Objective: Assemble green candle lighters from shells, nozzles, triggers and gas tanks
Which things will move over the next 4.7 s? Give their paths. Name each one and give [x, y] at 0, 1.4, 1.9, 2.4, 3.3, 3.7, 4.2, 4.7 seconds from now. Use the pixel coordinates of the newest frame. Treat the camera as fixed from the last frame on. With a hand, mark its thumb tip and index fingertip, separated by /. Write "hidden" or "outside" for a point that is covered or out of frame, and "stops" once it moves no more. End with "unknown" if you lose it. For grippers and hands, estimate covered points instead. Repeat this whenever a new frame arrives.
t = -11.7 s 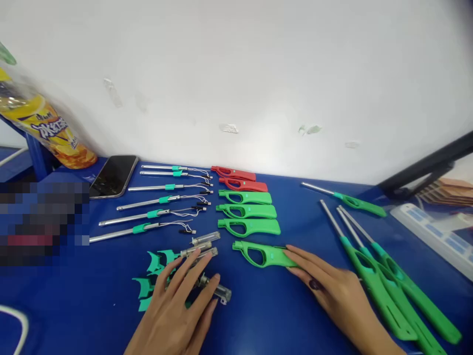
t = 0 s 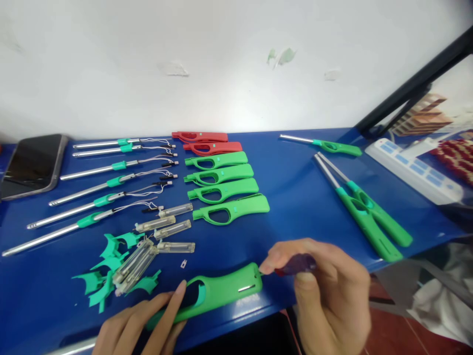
green candle lighter with metal nozzle: hidden [218, 305] [219, 317] [211, 306] [212, 300] [211, 300] [210, 292] [209, 292]
green shell cover half: hidden [251, 294] [255, 296] [237, 289] [306, 250] [300, 227] [308, 231] [308, 231]
dark purple-handled screwdriver: [297, 264] [298, 288] [304, 297] [316, 291] [341, 276] [317, 247] [298, 273] [318, 268]
teal plastic trigger: hidden [224, 300] [223, 314] [213, 310] [209, 302] [214, 299] [216, 288] [205, 294]
right hand: [301, 271]/[300, 254] [260, 284]/[265, 293] [268, 293]/[265, 291] [232, 325]/[226, 284] [293, 256]/[293, 237] [289, 235]/[292, 220] [275, 266]/[274, 262] [287, 258]/[288, 255]

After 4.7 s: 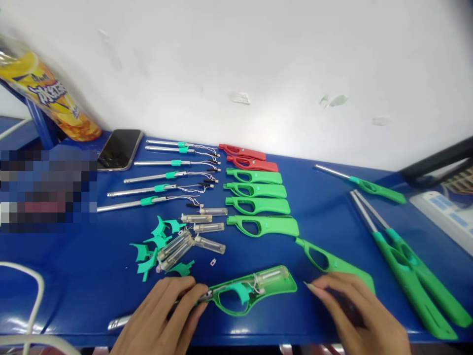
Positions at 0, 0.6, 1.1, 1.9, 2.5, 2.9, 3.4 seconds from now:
green candle lighter with metal nozzle: [232, 295] [227, 298] [236, 304] [239, 305] [238, 303] stops
dark purple-handled screwdriver: [349, 309] [232, 271] [314, 314] stops
teal plastic trigger: [241, 291] [242, 299] [242, 305] [245, 304] [221, 286] [225, 272] [225, 272]
tiny metal screw: [306, 284] [209, 269] [209, 269] [209, 269] [209, 269] [209, 269] hidden
left hand: [189, 308]/[206, 287] [188, 311]/[208, 295] [199, 314]/[215, 292] [217, 305]/[232, 302] [195, 284]/[205, 279] [196, 282]/[209, 281] [202, 267]/[209, 275]
right hand: [314, 288]/[313, 285] [221, 255]/[208, 259] [280, 302]/[273, 291] [279, 301]/[278, 297] stops

